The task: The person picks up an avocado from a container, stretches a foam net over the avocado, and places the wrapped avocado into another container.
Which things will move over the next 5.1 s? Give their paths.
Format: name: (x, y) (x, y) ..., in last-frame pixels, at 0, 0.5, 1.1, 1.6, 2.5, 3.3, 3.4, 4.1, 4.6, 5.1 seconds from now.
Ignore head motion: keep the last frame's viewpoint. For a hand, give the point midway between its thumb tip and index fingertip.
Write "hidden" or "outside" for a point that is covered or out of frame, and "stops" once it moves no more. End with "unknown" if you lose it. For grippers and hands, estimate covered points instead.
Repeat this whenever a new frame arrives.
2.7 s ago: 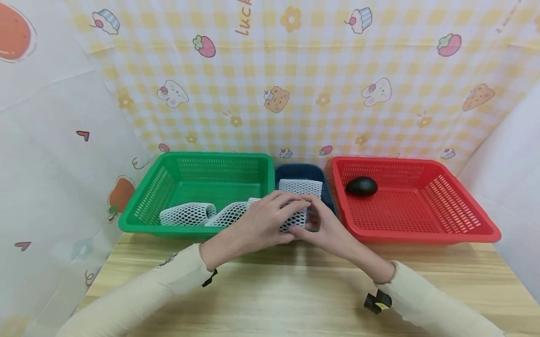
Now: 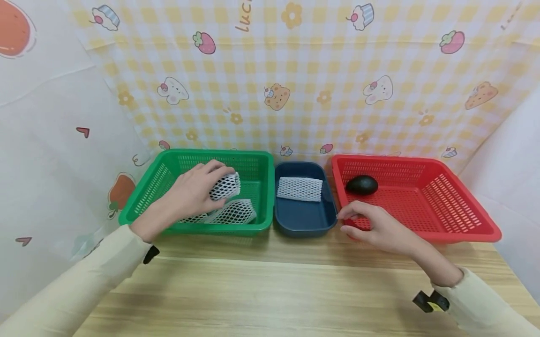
avocado wrapped in white foam net: (217, 186) (208, 175) (211, 172) (230, 172) (243, 188) stops
left hand: (227, 186) (218, 175) (219, 172) (238, 173) (247, 183) (287, 198) (293, 209) (293, 233) stops
right hand: (339, 228) (339, 230) (339, 231) (338, 233) (337, 234) (337, 234) (337, 234) (338, 233) (353, 210) (362, 180)

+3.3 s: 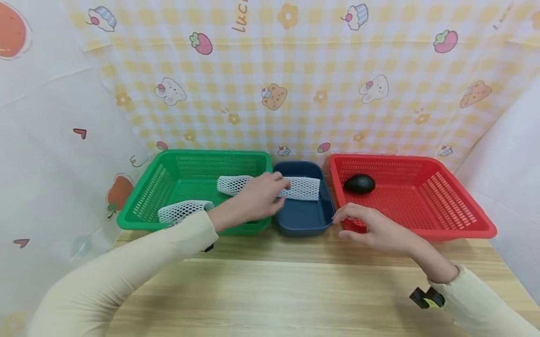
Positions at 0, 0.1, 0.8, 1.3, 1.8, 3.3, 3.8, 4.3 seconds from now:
left hand: (285, 197) (291, 208) (292, 231) stops
right hand: (335, 232) (334, 232) (336, 231) (351, 208) (359, 179) (357, 187) (358, 182) (352, 180)

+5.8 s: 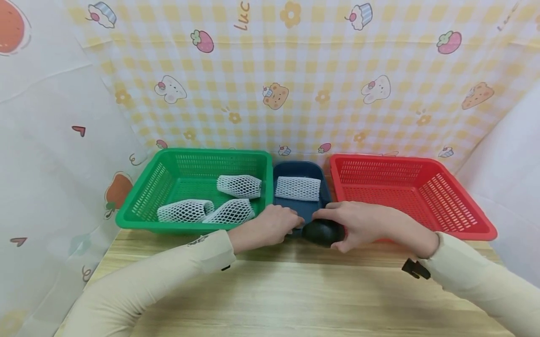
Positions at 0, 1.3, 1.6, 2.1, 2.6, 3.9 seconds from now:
dark avocado: (323, 232) (313, 265) stops
left hand: (294, 231) (293, 234) (305, 219) (318, 201) (322, 195) (315, 187)
right hand: (321, 239) (314, 272) stops

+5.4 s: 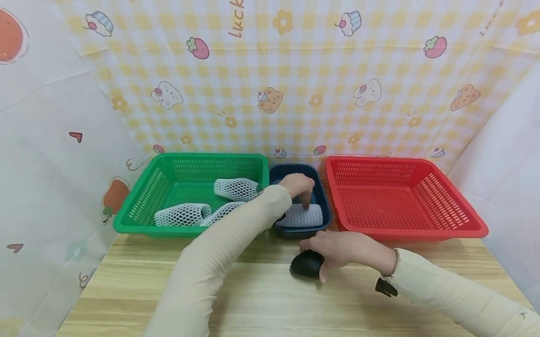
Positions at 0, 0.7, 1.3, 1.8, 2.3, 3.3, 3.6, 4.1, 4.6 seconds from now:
white foam net sleeve: (300, 216) (303, 205) (310, 193) (286, 210) (268, 217) (272, 212) (281, 202) (287, 197) (294, 195)
left hand: (306, 202) (303, 199) (315, 187) (292, 199) (276, 206) (278, 204) (285, 196) (288, 192) (295, 191)
right hand: (309, 270) (309, 270) (308, 270) (309, 267) (310, 264) (314, 241) (315, 218) (315, 203) (311, 209)

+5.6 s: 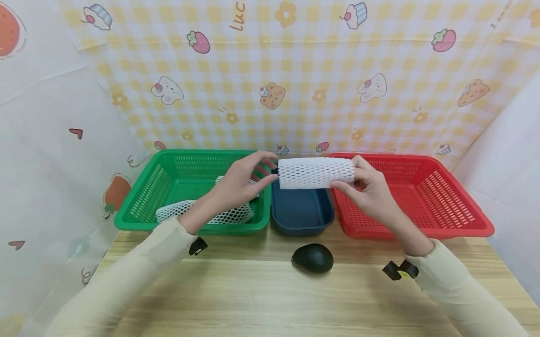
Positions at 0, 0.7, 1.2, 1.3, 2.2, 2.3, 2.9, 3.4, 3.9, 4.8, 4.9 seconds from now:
dark avocado: (312, 258) (312, 258) (312, 258) (312, 258) (312, 258) (313, 258) (319, 250) (350, 208) (348, 189) (328, 189) (329, 191)
white foam net sleeve: (316, 173) (295, 188) (294, 196) (292, 192) (289, 180) (289, 180) (289, 182) (286, 181) (290, 183) (297, 188) (298, 189)
left hand: (274, 169) (265, 160) (269, 164) (270, 166) (262, 166) (262, 166) (261, 168) (258, 168) (264, 170) (270, 172) (264, 171)
right hand: (330, 181) (318, 219) (316, 234) (316, 228) (313, 261) (312, 262) (318, 253) (349, 214) (350, 194) (326, 195) (327, 196)

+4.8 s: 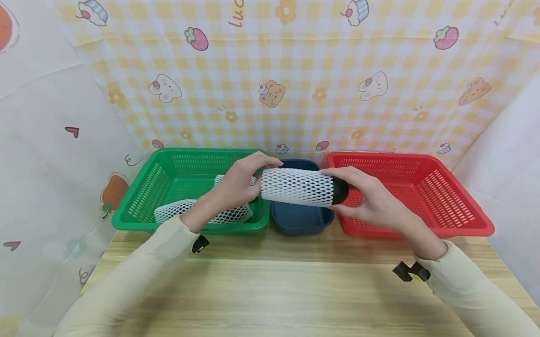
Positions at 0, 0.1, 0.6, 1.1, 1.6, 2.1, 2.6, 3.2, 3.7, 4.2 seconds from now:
dark avocado: (328, 189) (329, 191) (319, 197) (316, 199) (313, 200) (309, 199) (308, 199) (302, 196) (298, 196) (295, 197)
white foam net sleeve: (297, 187) (298, 189) (300, 195) (298, 198) stops
left hand: (269, 171) (263, 170) (306, 197) (306, 200) stops
right hand: (326, 194) (327, 195) (317, 199) (320, 200) (323, 203) (322, 204) (321, 204) (315, 202) stops

